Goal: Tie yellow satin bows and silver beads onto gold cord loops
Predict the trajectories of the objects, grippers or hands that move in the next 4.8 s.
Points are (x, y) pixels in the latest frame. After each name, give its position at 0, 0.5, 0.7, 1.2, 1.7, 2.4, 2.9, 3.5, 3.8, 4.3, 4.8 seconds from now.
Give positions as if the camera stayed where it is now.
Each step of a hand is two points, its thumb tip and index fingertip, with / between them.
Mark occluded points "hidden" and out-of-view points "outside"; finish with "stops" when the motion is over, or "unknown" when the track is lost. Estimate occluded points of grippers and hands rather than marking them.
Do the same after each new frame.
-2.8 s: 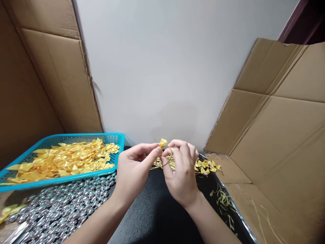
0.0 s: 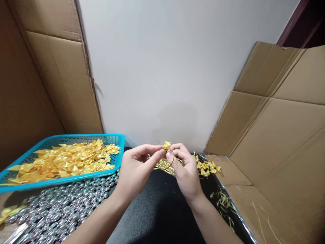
left hand: (164, 151)/(163, 152) (166, 151)/(165, 152) (167, 152)/(166, 153) (169, 154)/(167, 154) (168, 152)/(165, 152) (169, 152)/(167, 154) (166, 151)/(164, 152) (166, 151)/(163, 151) (161, 147)/(158, 147) (167, 150)/(167, 149) (167, 152)/(168, 151)
right hand: (167, 153)/(166, 162) (167, 155)/(166, 161) (168, 156)/(166, 162) (169, 158)/(170, 164) (168, 156)/(170, 161) (168, 156)/(169, 161) (168, 158)/(167, 164) (170, 156)/(170, 164) (176, 166)/(173, 176) (169, 155)/(170, 157) (169, 154)/(168, 157)

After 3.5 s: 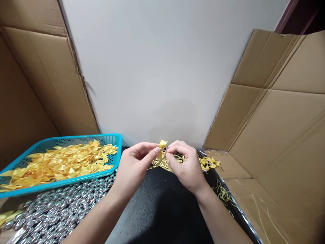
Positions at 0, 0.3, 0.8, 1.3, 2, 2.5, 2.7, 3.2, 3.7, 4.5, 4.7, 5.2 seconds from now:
left hand: (162, 149)/(160, 150) (157, 145)/(154, 146) (163, 148)/(163, 147) (164, 150)/(164, 149) (161, 149)/(162, 149) (159, 149)/(160, 149) (159, 149)/(160, 149) (160, 153)/(163, 151) (162, 150)/(163, 151) (158, 143)/(157, 145) (159, 145)/(158, 146) (158, 149)/(159, 148)
right hand: (167, 154)/(167, 163) (172, 164)/(169, 174) (166, 153)/(166, 155) (166, 152)/(164, 155) (165, 152)/(170, 151) (168, 150)/(171, 149) (170, 149)/(171, 147) (168, 152)/(170, 147) (167, 153)/(170, 150) (173, 152)/(169, 151) (166, 152)/(167, 152) (164, 155)/(168, 151)

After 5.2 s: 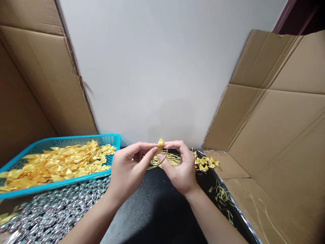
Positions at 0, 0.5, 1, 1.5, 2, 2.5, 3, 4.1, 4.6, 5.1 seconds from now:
yellow satin bow with gold cord loop: (160, 144) (155, 140) (160, 144) (149, 138) (158, 143) (157, 143) (158, 143) (164, 147) stops
left hand: (156, 149)/(157, 149) (151, 146)/(152, 147) (155, 150)/(157, 150) (147, 141)/(146, 141) (154, 148)/(155, 149) (156, 145)/(155, 147) (156, 145)/(155, 148) (159, 152)/(161, 152) (162, 151)/(162, 154) (160, 155)/(162, 154)
right hand: (163, 156)/(166, 151) (166, 153)/(165, 154) (160, 152)/(162, 156) (153, 180)/(156, 182) (158, 154)/(160, 160) (163, 170)/(163, 171) (170, 153)/(171, 156) (166, 153)/(174, 145) stops

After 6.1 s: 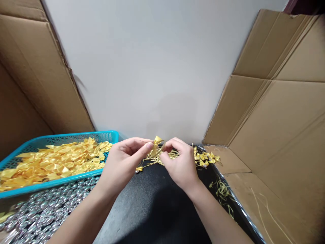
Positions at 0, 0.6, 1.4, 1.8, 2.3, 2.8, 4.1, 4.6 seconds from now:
yellow satin bow with gold cord loop: (157, 142) (154, 141) (160, 169) (160, 167) (160, 171) (161, 164) (157, 157) (161, 147)
left hand: (155, 144)/(153, 147) (150, 140)/(150, 145) (162, 163)/(161, 173) (160, 159)/(161, 167) (157, 163)/(162, 167) (166, 158)/(167, 165) (162, 155)/(161, 158) (158, 151)/(155, 153)
right hand: (166, 153)/(164, 156) (163, 158)/(163, 161) (155, 162)/(158, 158) (160, 153)/(155, 157) (163, 155)/(160, 160) (162, 152)/(163, 155) (160, 160)/(161, 166) (164, 156)/(159, 171)

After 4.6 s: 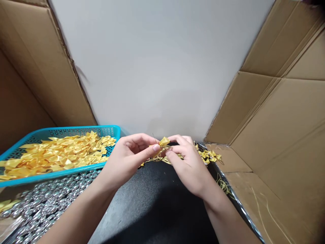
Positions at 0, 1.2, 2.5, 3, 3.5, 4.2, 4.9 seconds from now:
yellow satin bow with gold cord loop: (164, 143) (156, 134) (159, 138) (160, 138) (159, 138) (157, 135) (159, 137)
left hand: (161, 147)/(158, 149) (156, 139)/(152, 141) (159, 143)/(158, 143) (159, 143)/(157, 145) (159, 143)/(157, 144) (156, 141)/(154, 143) (158, 143)/(157, 145)
right hand: (166, 152)/(161, 167) (168, 155)/(167, 160) (163, 151)/(161, 159) (163, 149)/(162, 151) (161, 152)/(159, 157) (169, 154)/(161, 153) (164, 150)/(161, 149)

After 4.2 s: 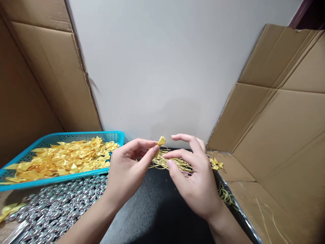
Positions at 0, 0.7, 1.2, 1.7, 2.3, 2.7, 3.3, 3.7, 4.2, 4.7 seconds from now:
right hand: (172, 160)/(164, 159) (167, 156)/(165, 155) (170, 155)/(167, 156) (166, 159)/(166, 162) (162, 178)/(162, 177) (170, 167)/(171, 173) (173, 169)/(176, 171) (168, 158)/(171, 170) (170, 157)/(175, 170) (174, 153)/(179, 147)

